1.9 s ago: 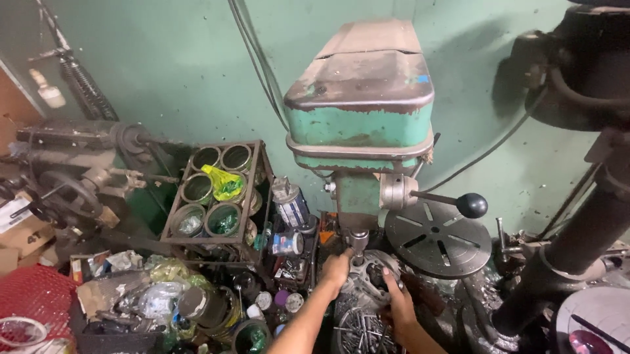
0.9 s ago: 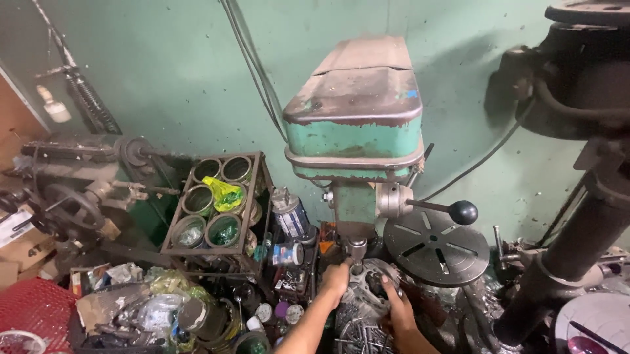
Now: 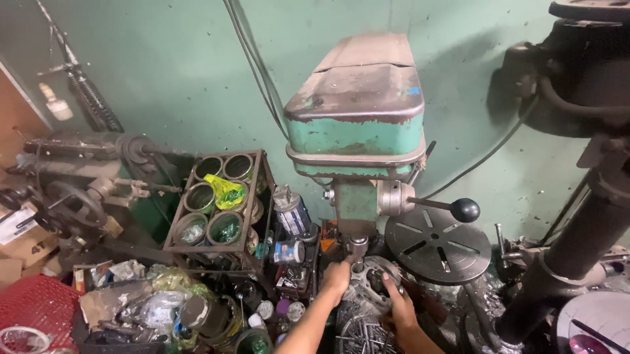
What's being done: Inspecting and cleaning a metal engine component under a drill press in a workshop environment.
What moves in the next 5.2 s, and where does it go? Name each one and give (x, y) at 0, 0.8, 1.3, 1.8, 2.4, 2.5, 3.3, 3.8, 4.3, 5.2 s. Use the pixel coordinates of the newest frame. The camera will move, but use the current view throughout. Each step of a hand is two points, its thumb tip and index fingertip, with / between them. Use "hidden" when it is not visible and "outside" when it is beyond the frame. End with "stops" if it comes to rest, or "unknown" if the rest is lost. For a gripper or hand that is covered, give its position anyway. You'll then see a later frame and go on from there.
finned metal cylinder head: (371, 285) (369, 285) (370, 290) (369, 294) (363, 296) (362, 296) (368, 285) (362, 294) (364, 297) (381, 316)
steel combination wrench: hidden hidden hidden hidden (483, 311) (468, 312) (336, 337) (396, 321) (378, 312) (343, 293)
left hand: (352, 255)/(346, 267) (303, 198)/(305, 218) (302, 188)/(304, 191) (350, 263)/(357, 282) (341, 264)/(358, 284) (340, 265)/(347, 270) (343, 288)/(340, 295) (339, 269)/(337, 297) (340, 269)/(337, 296) (359, 322)/(358, 346)
right hand: (386, 272)/(397, 289) (385, 272)/(385, 297) (386, 273)/(394, 290) (396, 281)/(406, 273) (487, 286)/(464, 290) (462, 281)/(443, 285) (324, 311)/(327, 309) (393, 284)/(378, 300) (396, 281)/(381, 285) (319, 316)/(333, 330)

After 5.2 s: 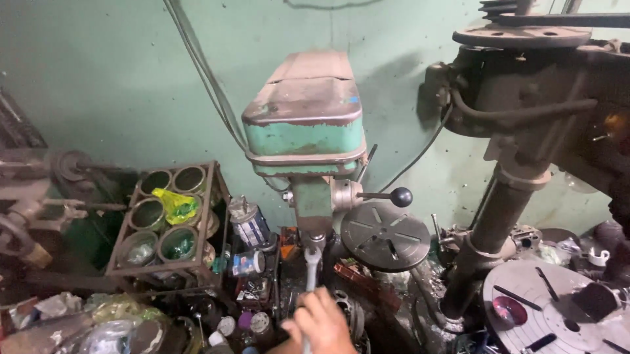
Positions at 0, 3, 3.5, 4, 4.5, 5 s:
finned metal cylinder head: (346, 313) (363, 311) (359, 309) (370, 303) (355, 310) (361, 304)
steel combination wrench: (311, 285) (395, 251) stops
left hand: (326, 322)/(327, 346) (360, 340)/(343, 276) (343, 344)/(340, 285) (346, 349)/(344, 287) (328, 334)/(318, 274) (313, 301)/(323, 280)
right hand: (289, 314)/(304, 326) (405, 312)/(420, 299) (356, 326)/(345, 309) (356, 324)/(359, 317) (407, 288)/(400, 290) (354, 334)/(363, 285)

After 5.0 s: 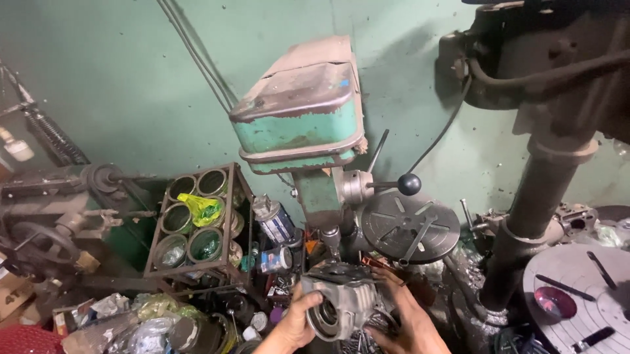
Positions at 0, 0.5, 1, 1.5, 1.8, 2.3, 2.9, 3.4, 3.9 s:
finned metal cylinder head: (341, 301) (359, 302) (377, 304) (438, 287) (473, 309) outside (426, 343) hidden hidden
dirty orange-brown rag: hidden hidden hidden outside outside outside outside (474, 318) (388, 321)
engine valve: hidden hidden (377, 304) (430, 279) (434, 268) (444, 260) (428, 262) (436, 268) (416, 289)
left hand: (321, 295)/(334, 274) (332, 301)/(339, 267) (367, 341)/(357, 276) outside/(378, 308) outside outside outside (419, 292)/(434, 299) (369, 310)/(372, 305)
right hand: (365, 329)/(373, 277) (369, 324)/(387, 278) (382, 314)/(383, 298) (424, 282)/(430, 282) (429, 272)/(435, 272) (436, 261)/(438, 255) (434, 253)/(433, 249) (431, 255)/(429, 255) (401, 291)/(399, 283)

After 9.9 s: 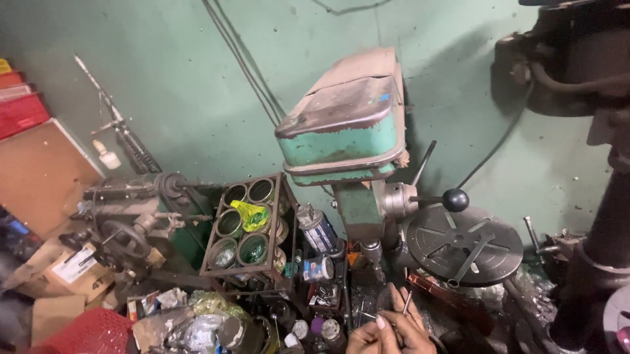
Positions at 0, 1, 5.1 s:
left hand: (385, 317)/(402, 337) (368, 326)/(369, 319) unknown
right hand: (379, 319)/(375, 316) (407, 327)/(400, 313) (378, 327)/(382, 314)

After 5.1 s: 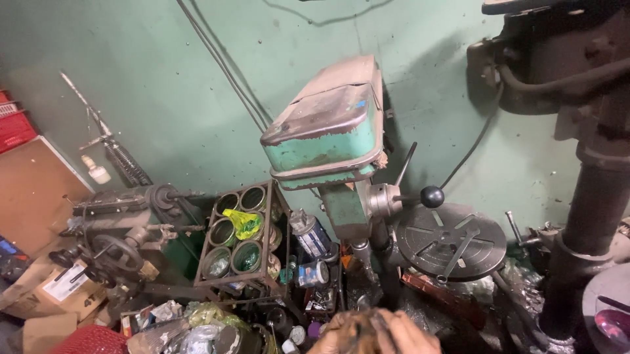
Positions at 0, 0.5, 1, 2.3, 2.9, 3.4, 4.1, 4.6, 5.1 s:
finned metal cylinder head: hidden hidden hidden outside outside outside (378, 331) (378, 334) (383, 337)
dirty orange-brown rag: (362, 334) (366, 332) outside outside outside hidden hidden hidden hidden
right hand: (373, 326)/(376, 313) (374, 328)/(375, 303) (421, 323)/(421, 304) (492, 288)/(491, 284) (456, 303)/(453, 281) (430, 300)/(432, 285) (389, 347)/(391, 342) outside/(385, 344) outside/(398, 347)

